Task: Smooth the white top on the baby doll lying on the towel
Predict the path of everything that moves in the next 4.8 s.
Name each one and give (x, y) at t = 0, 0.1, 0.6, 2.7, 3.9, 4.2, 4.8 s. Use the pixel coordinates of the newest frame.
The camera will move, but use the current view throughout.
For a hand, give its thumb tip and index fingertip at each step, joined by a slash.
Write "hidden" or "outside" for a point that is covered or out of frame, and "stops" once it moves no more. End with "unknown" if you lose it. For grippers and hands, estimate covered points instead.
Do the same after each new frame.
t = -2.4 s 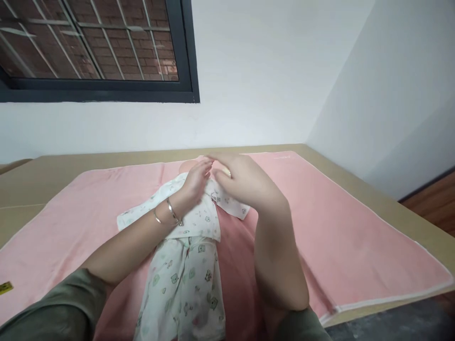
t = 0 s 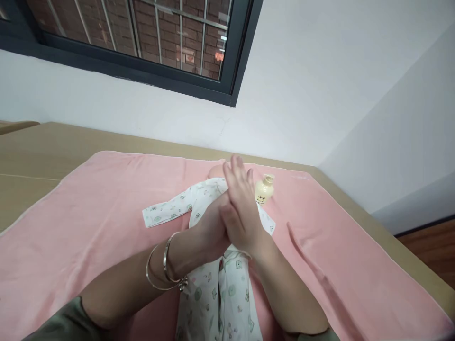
baby doll in white patterned top and pants: (210, 204) (210, 204) (210, 204) (210, 204) (214, 224) (214, 224) (209, 228)
left hand: (233, 181)/(245, 172) (226, 178)/(249, 174) (219, 182)/(231, 173) (207, 209)/(224, 176) (216, 192)/(217, 187) (216, 192)/(217, 187) unknown
right hand: (212, 199)/(217, 161) (222, 192)/(227, 158) (188, 256)/(202, 188) (179, 295)/(223, 214) (215, 198)/(216, 187) (215, 197)/(222, 184) (209, 205)/(210, 192)

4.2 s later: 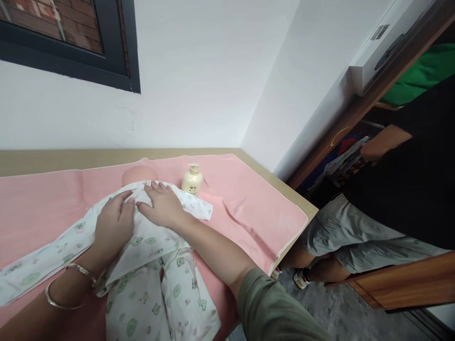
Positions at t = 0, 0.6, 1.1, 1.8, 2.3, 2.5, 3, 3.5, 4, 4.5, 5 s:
baby doll in white patterned top and pants: (142, 235) (135, 242) (140, 232) (142, 231) (148, 228) (149, 227) (153, 228) (153, 227) (141, 234) (149, 228) (155, 227)
right hand: (134, 204)/(142, 186) (126, 217)/(123, 201) (138, 203)/(144, 189) (129, 210)/(116, 201) (148, 191)/(150, 182) (150, 195)/(143, 186) (149, 192)/(152, 187) (147, 192)/(151, 187) (142, 200)/(142, 192) (147, 194)/(151, 187) (151, 191)/(150, 188)

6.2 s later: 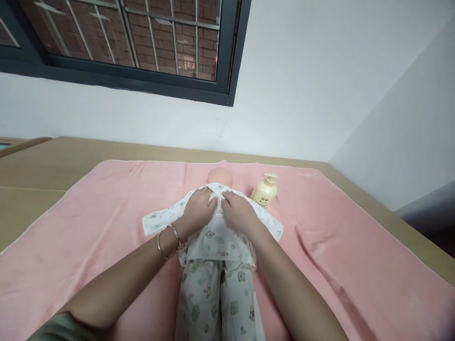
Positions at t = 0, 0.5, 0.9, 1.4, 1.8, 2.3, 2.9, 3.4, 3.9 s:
right hand: (224, 199)/(219, 197) (226, 195)/(223, 190) (227, 202)/(220, 202) (227, 197)/(225, 201) (223, 197)/(221, 193) (223, 196)/(225, 186) (223, 201)/(223, 200) (222, 198)/(226, 194) (224, 193)/(228, 187)

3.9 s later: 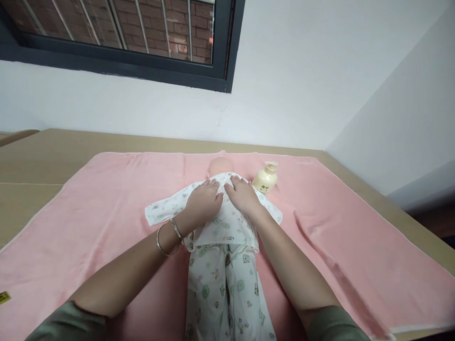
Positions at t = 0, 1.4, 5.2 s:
right hand: (226, 182)/(229, 177) (226, 182)/(226, 170) (301, 231)/(313, 254)

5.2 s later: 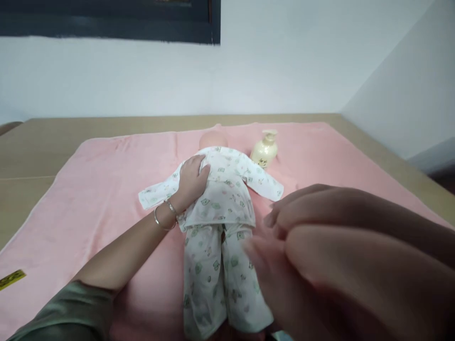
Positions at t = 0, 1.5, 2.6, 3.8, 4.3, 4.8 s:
baby doll in white patterned top and pants: (219, 188) (219, 198) (219, 198) (219, 198) (210, 197) (214, 194)
left hand: (209, 163)/(208, 157) (200, 133)/(222, 135) (135, 164)/(172, 116) (121, 175)/(169, 134) (190, 151)/(199, 145) (190, 155)/(198, 150)

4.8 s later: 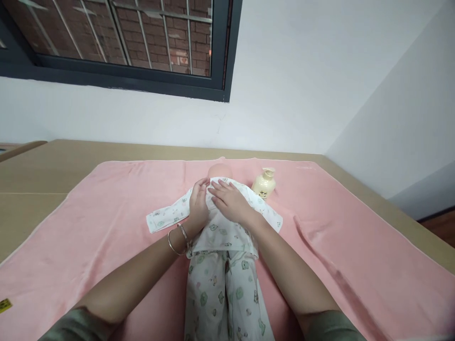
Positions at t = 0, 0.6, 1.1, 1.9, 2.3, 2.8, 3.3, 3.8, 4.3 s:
left hand: (203, 183)/(208, 179) (213, 189)/(211, 179) (219, 196)/(216, 185) (219, 194)/(215, 189) (217, 189)/(214, 186) (218, 195)/(216, 186) (216, 193)/(213, 184) (215, 189)/(213, 184) (220, 203)/(221, 193)
right hand: (213, 197)/(208, 187) (221, 188)/(219, 182) (224, 192)/(227, 185) (224, 193)/(225, 185) (224, 190)/(226, 184) (223, 189)/(228, 180) (222, 197)/(222, 187) (223, 202)/(222, 190) (225, 194)/(226, 183)

